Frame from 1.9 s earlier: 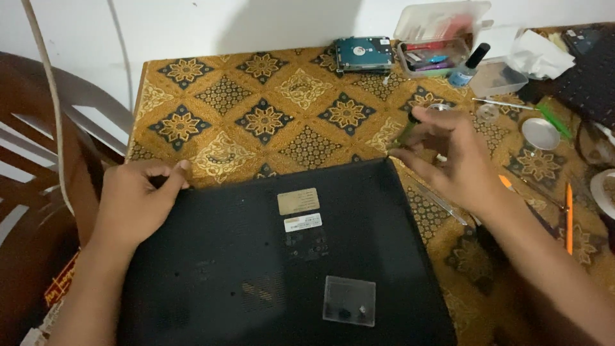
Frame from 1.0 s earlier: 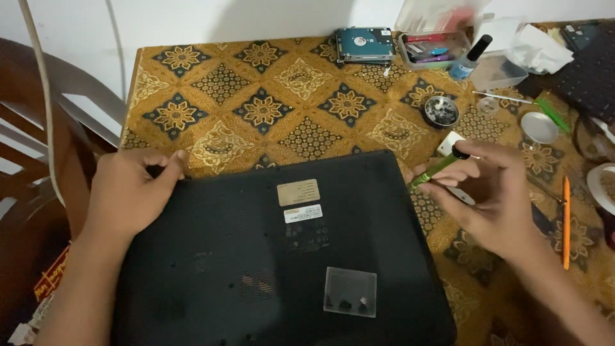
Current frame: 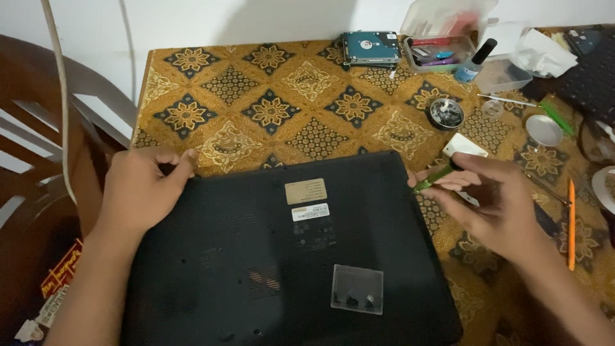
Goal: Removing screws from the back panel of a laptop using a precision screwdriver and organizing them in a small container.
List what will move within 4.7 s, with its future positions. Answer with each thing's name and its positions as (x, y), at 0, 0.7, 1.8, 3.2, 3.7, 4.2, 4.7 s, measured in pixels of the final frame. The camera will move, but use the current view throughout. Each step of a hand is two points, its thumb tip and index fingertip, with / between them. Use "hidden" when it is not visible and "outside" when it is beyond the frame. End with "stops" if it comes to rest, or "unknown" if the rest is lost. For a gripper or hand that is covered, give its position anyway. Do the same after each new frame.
green precision screwdriver: (434, 177) (464, 167) (473, 202) (369, 243) (378, 237) (372, 260) (369, 265)
small clear plastic tray: (357, 289) (357, 289) (357, 289) (344, 304) (342, 310) stops
black laptop: (286, 256) (286, 256) (299, 262) (307, 267) stops
left hand: (192, 152)/(191, 180) (193, 152)/(175, 193) (181, 155)/(136, 165) (276, 198)/(257, 180) (267, 187)/(254, 177) (258, 183)/(246, 180) (257, 181)/(243, 182)
right hand: (438, 195)/(452, 157) (442, 193)/(488, 145) (428, 232)/(438, 234) (375, 327)/(348, 276) (380, 254)/(390, 208) (366, 289)/(368, 221) (365, 294)/(364, 225)

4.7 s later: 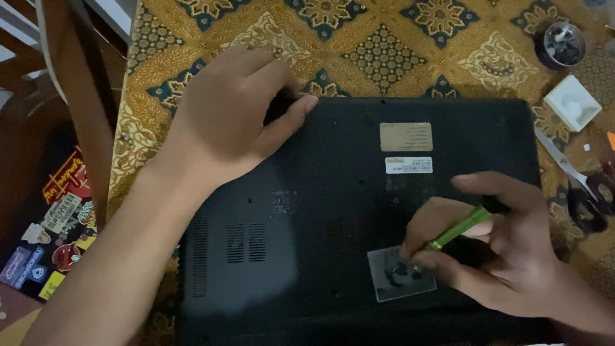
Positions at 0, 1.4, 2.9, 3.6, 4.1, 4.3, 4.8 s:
green precision screwdriver: (458, 231) (501, 222) (512, 247) (470, 152) (164, 147) (170, 143) (175, 172)
left hand: (312, 101)/(292, 100) (395, 269)/(390, 261) (402, 189)/(413, 207) (289, 178)/(303, 181) (181, 188)/(182, 177) (178, 190)/(183, 176) (183, 232)/(171, 171)
right hand: (438, 260)/(468, 181) (470, 250)/(551, 156) (501, 267)/(490, 225) (408, 181)/(438, 131) (178, 181)/(133, 120) (181, 180)/(139, 118) (194, 186)/(181, 175)

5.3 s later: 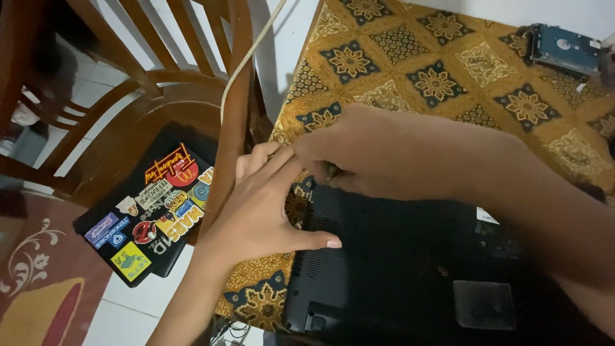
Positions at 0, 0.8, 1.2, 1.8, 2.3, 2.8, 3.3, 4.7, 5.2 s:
green precision screwdriver: (330, 173) hidden hidden hidden hidden hidden hidden outside outside
small clear plastic tray: (483, 305) (483, 305) (483, 305) (483, 305) (483, 305) (483, 305) (483, 305) (483, 305) (489, 294)
left hand: (340, 244)/(323, 154) (340, 244)/(319, 147) (337, 244)/(325, 148) (340, 246)/(326, 152) (339, 248)/(323, 152) (339, 248)/(324, 147) (338, 248)/(324, 149) (406, 301)/(430, 215) (482, 309)/(494, 265)
right hand: (337, 175)/(345, 185) (337, 167)/(353, 177) (343, 166)/(367, 177) (336, 185)/(341, 191) (327, 190)/(332, 196) (334, 179)/(330, 188) (329, 188)/(335, 197) outside outside/(602, 270)

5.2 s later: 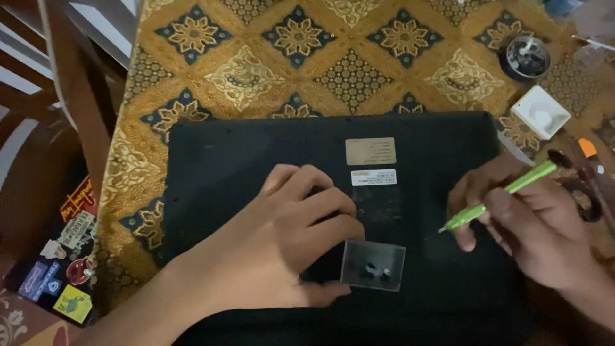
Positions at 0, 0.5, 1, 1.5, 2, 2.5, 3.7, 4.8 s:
green precision screwdriver: (502, 195) (468, 200) (450, 174) (450, 224) (450, 224) (450, 224) (478, 191) (472, 199)
small clear plastic tray: (373, 265) (365, 253) (363, 254) (364, 268) (333, 242) (321, 228) hidden hidden
round metal tin of screws: (526, 59) (526, 59) (526, 59) (526, 59) (533, 53) (406, 201) (404, 197) (404, 196)
left hand: (352, 291)/(360, 240) (345, 285)/(348, 225) (344, 281)/(345, 230) (350, 288)/(350, 244) (318, 265)/(324, 219) (302, 251)/(308, 203) (399, 268)/(417, 203) (388, 224)/(406, 200)
right hand: (487, 191)/(474, 213) (470, 201)/(461, 219) (460, 202)/(468, 179) (504, 117)/(534, 103) (506, 66)/(551, 16) (410, 234)/(402, 153) (442, 215)/(434, 192) (431, 221)/(417, 207)

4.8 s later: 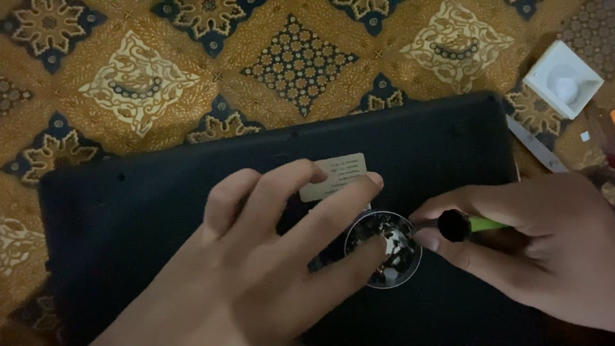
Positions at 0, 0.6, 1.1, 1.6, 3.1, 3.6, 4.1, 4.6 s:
green precision screwdriver: (479, 224) (496, 217) (485, 224) (485, 224) (492, 232) (495, 235) (497, 235) (541, 212)
left hand: (366, 285)/(387, 248) (356, 277)/(356, 263) (367, 291)/(395, 264) (381, 298)/(395, 263) (373, 295)/(383, 263) (377, 292)/(382, 278) (374, 297)/(384, 262) (328, 321)/(359, 227)
right hand: (424, 242)/(406, 219) (427, 242)/(416, 225) (423, 252)/(415, 231) (423, 253)/(411, 234) (431, 264)/(413, 239) (435, 267)/(413, 238) (435, 264)/(419, 236) (459, 249)/(452, 250)

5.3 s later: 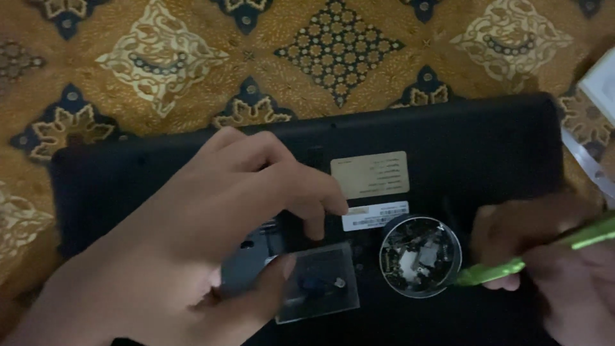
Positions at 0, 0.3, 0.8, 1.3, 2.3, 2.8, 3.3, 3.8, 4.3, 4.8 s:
green precision screwdriver: (538, 257) (541, 257) (549, 251) (487, 309) (468, 291) (544, 279) (593, 270) (587, 216) (591, 209) (605, 200)
small clear plastic tray: (316, 283) (317, 281) (314, 278) (302, 289) (286, 293) hidden hidden hidden hidden hidden
left hand: (308, 255)/(357, 197) (306, 256)/(346, 193) (323, 275)/(360, 210) (300, 281)/(361, 247) (289, 286)/(337, 252) (418, 302)/(433, 270) (442, 299)/(450, 264) (480, 334)/(434, 260) outside/(445, 264) outside/(397, 262)
right hand: (524, 237)/(496, 290) (524, 256)/(494, 283) (547, 230)/(501, 280) (476, 314)/(429, 287) (455, 290)/(431, 263) unknown

